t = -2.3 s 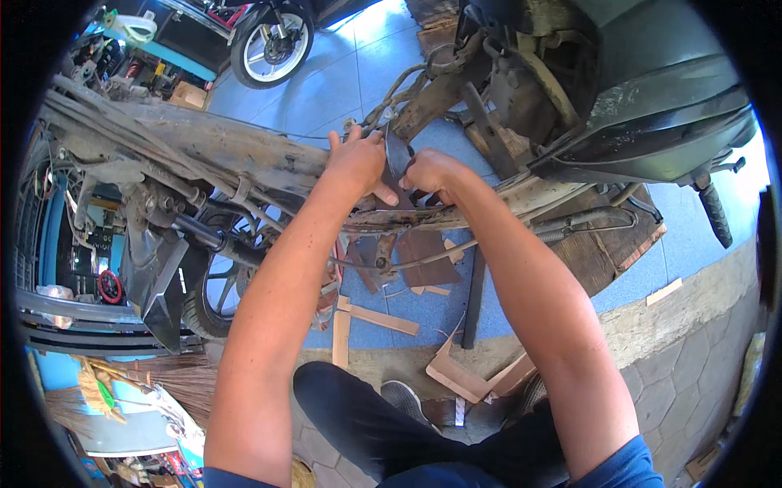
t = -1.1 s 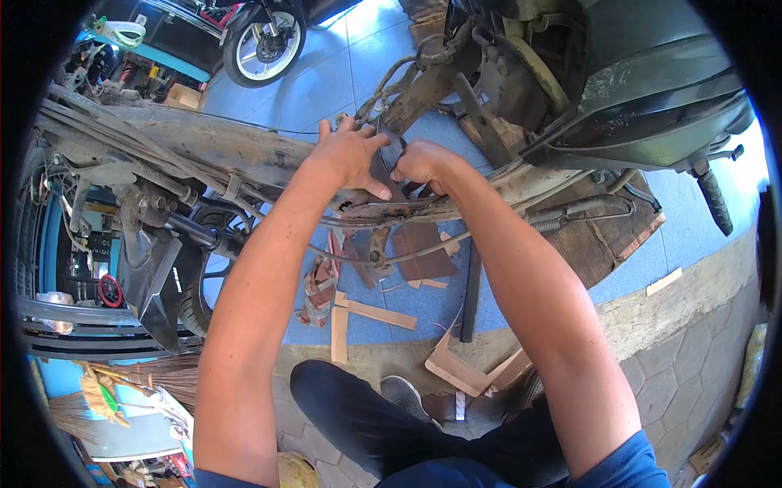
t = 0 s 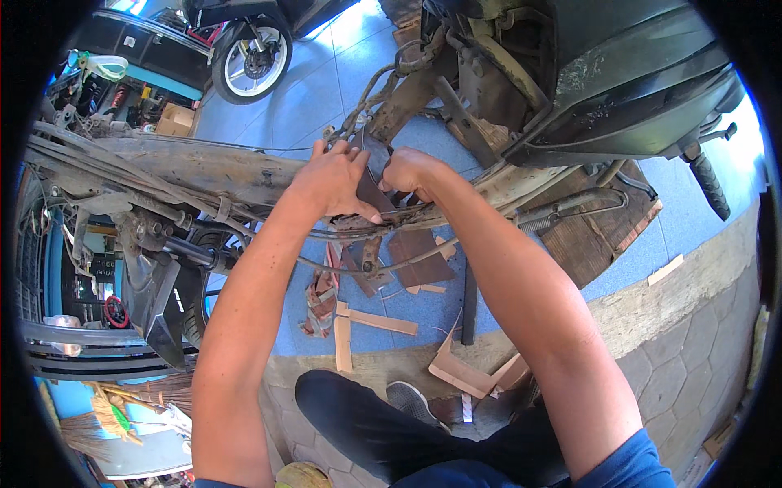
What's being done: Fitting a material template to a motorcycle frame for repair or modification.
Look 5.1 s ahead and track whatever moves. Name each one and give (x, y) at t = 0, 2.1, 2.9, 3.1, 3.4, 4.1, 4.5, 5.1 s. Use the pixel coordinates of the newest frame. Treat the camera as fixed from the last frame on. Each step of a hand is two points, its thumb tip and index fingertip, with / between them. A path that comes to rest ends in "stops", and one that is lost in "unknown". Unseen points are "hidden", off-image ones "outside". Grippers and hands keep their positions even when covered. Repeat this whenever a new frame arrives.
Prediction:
left hand: (375, 221)/(359, 157) (348, 159)/(358, 119) (365, 143)/(356, 128) (366, 144)/(359, 131) (358, 131)/(354, 120) (342, 238)/(343, 212) (365, 238)/(369, 211) (340, 265)/(343, 240)

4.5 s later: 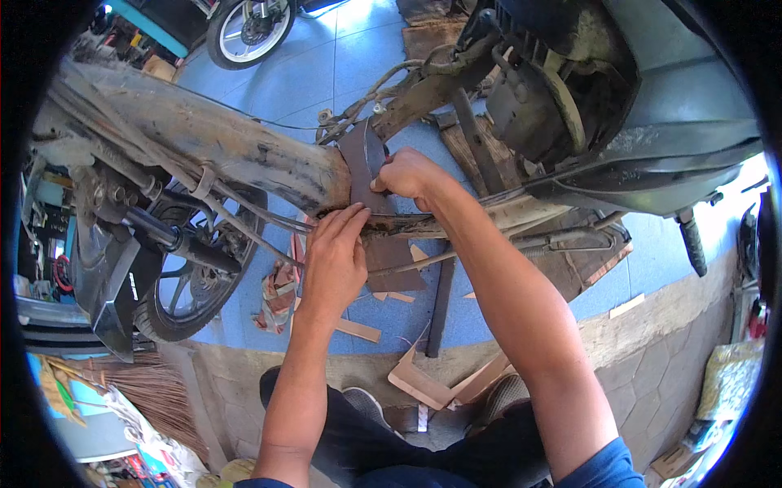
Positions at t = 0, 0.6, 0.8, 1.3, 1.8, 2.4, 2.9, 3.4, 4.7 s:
curved brown metal plate: (364, 167) (366, 166) (362, 170) (373, 161) (375, 165) (382, 163) (397, 168) (404, 169) (414, 154)
wide bent brown metal plate: (391, 264) (391, 264) (391, 264) (391, 264) (403, 260) (366, 229) (365, 222) (371, 223) (371, 222)
left hand: (355, 239)/(366, 210) (323, 264)/(330, 238) (310, 300)/(319, 281) (348, 302)/(335, 299) (410, 267)/(374, 264) (341, 207)/(355, 193) (337, 201)/(350, 180) (338, 204)/(350, 183) (333, 206)/(346, 178)
right hand: (376, 183)/(385, 183) (370, 180)/(385, 184) (367, 184)/(383, 186) (383, 168)/(386, 166) (383, 169)/(385, 168) (393, 168)/(394, 167) (404, 162)/(404, 167) (402, 162)/(399, 160) (416, 154)/(415, 150)

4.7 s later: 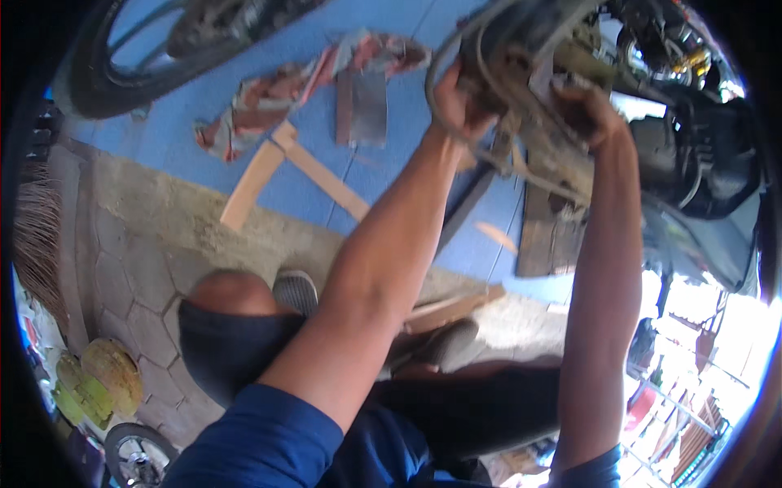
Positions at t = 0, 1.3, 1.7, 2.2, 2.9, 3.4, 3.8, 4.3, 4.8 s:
curved brown metal plate: (545, 83) (518, 59) (514, 58) (521, 58) (518, 57) (519, 58) (516, 57) (513, 53) (522, 59)
left hand: (454, 51)/(493, 43) (429, 55)/(464, 52) (427, 55)/(464, 51) (435, 59)/(469, 54) (425, 57)/(458, 51) (437, 59)/(467, 54) (431, 60)/(464, 55) (428, 56)/(461, 51) (441, 59)/(471, 54)
right hand: (553, 85)/(544, 79) (523, 76)/(518, 79) (517, 73)/(514, 76) (518, 67)/(531, 81) (517, 68)/(522, 81) (520, 72)/(524, 81) (519, 75)/(516, 78) (518, 71)/(520, 78) (522, 69)/(518, 72)

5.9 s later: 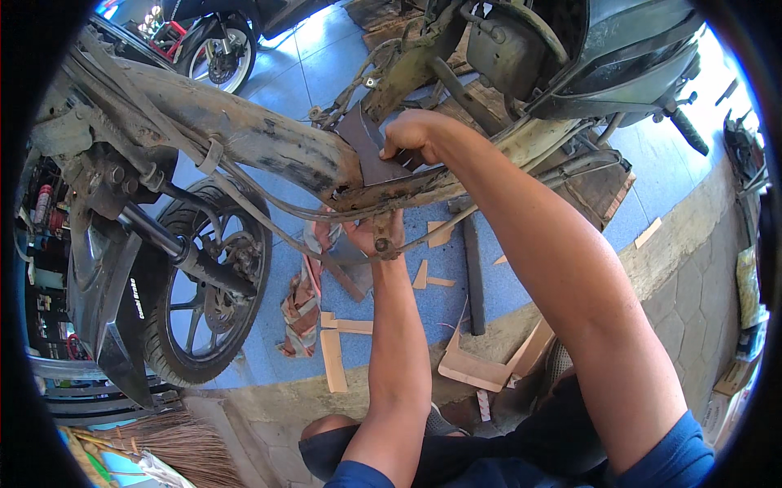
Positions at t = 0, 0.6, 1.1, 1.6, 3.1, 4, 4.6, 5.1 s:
curved brown metal plate: (369, 149) (369, 148) (353, 155) (360, 151) (357, 153) (360, 149) (377, 159) (377, 160)
left hand: (338, 210)/(349, 183) (342, 210)/(349, 183) (326, 217)/(335, 192) (346, 207)/(356, 185) (345, 204)/(352, 183) (341, 211)/(348, 186) (335, 211)/(351, 175) (337, 205)/(349, 173)
right hand: (377, 156)/(382, 156) (372, 154)/(382, 156) (355, 162)/(357, 163) (379, 159)/(379, 158) (389, 150)/(392, 151) (376, 152)/(379, 154) (400, 137)/(401, 141) (400, 136)/(399, 136)

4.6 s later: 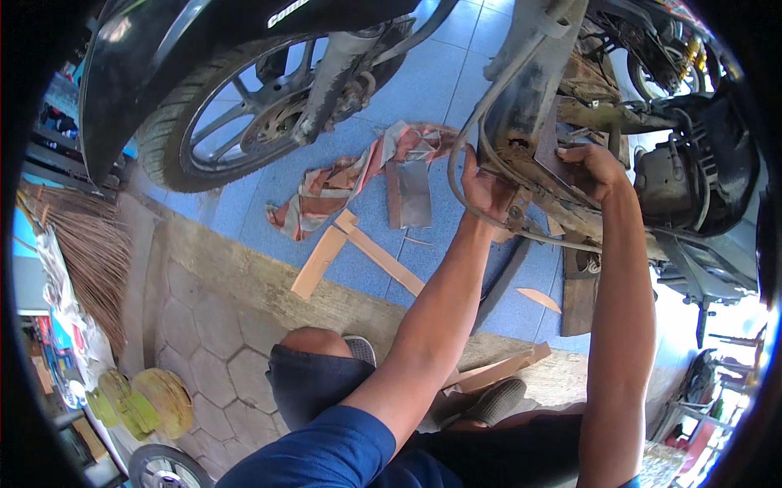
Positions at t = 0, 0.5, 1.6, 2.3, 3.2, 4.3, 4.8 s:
curved brown metal plate: (549, 149) (552, 150) (535, 131) (532, 130) (567, 141) stops
wide bent brown metal plate: (502, 185) (503, 187) (481, 195) (488, 210) (444, 228) (419, 267) (419, 267)
left hand: (465, 144)/(502, 132) (474, 142)/(506, 130) (442, 170)/(469, 161) (464, 193)/(483, 190) (442, 241)/(411, 238) (380, 230)/(387, 187) (375, 241)/(379, 228)
right hand: (560, 148)/(556, 151) (561, 148)/(559, 146) (541, 150)/(540, 157) (543, 169)/(537, 165) (590, 179)/(594, 180) (613, 203)/(616, 188) (577, 220)/(580, 196)

